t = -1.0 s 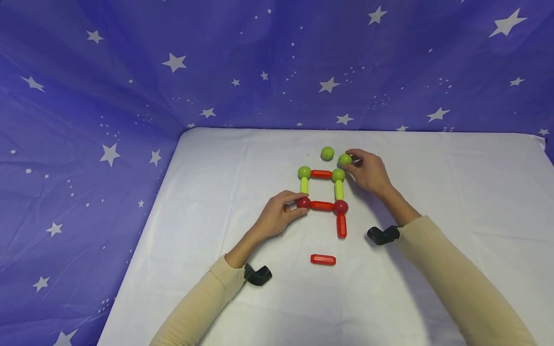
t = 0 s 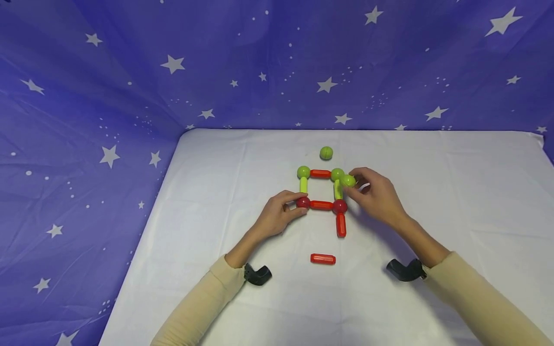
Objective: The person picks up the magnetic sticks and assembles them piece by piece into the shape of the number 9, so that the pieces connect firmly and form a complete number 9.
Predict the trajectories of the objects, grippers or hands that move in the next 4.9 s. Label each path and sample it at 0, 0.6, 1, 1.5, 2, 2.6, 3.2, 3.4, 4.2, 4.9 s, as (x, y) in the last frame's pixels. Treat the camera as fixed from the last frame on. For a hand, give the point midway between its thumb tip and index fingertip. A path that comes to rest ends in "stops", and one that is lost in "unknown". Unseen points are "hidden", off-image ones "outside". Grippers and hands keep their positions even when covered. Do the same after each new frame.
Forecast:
green magnetic ball: (348, 182) (345, 198) (349, 205) (349, 220) (344, 237) (343, 247) stops
left hand: (305, 204) (305, 204) (305, 204) (305, 203) (305, 203) (305, 203) (305, 203) (305, 203) (306, 203) (303, 218)
right hand: (347, 183) (345, 200) (347, 208) (348, 224) (344, 242) (340, 250) stops

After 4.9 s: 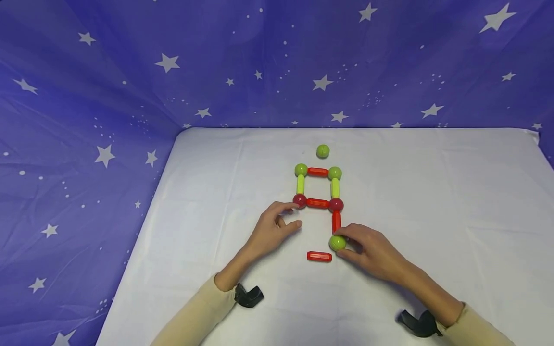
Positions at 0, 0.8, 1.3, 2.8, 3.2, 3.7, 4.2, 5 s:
red magnetic stick: (319, 257) (319, 257) (319, 257) (312, 244) (317, 241) stops
left hand: (299, 216) (315, 259) (314, 261) (309, 248) (314, 245) (313, 243) stops

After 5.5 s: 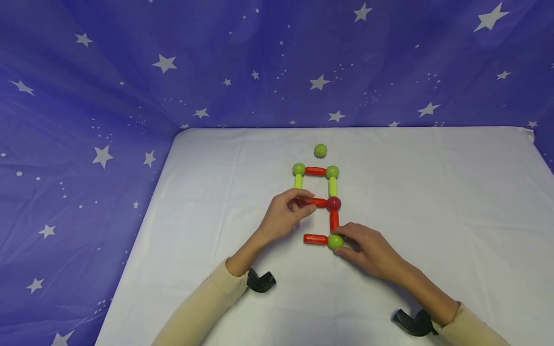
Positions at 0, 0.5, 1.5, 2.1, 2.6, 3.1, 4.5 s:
green magnetic ball: (320, 151) (320, 151) (320, 151) (319, 148) (320, 148) (319, 145) (308, 177)
left hand: (313, 204) (314, 161) (322, 144) (321, 147) (321, 147) (320, 143) (311, 178)

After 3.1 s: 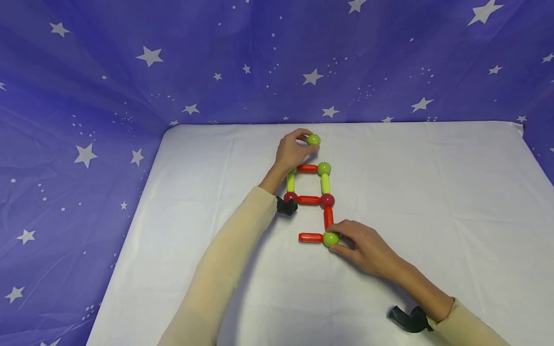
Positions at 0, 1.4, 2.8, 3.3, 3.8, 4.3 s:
green magnetic ball: (313, 141) (302, 175) (289, 221) (287, 229) (288, 232) (289, 234)
left hand: (314, 140) (305, 176) (293, 223) (290, 233) (291, 236) (292, 237)

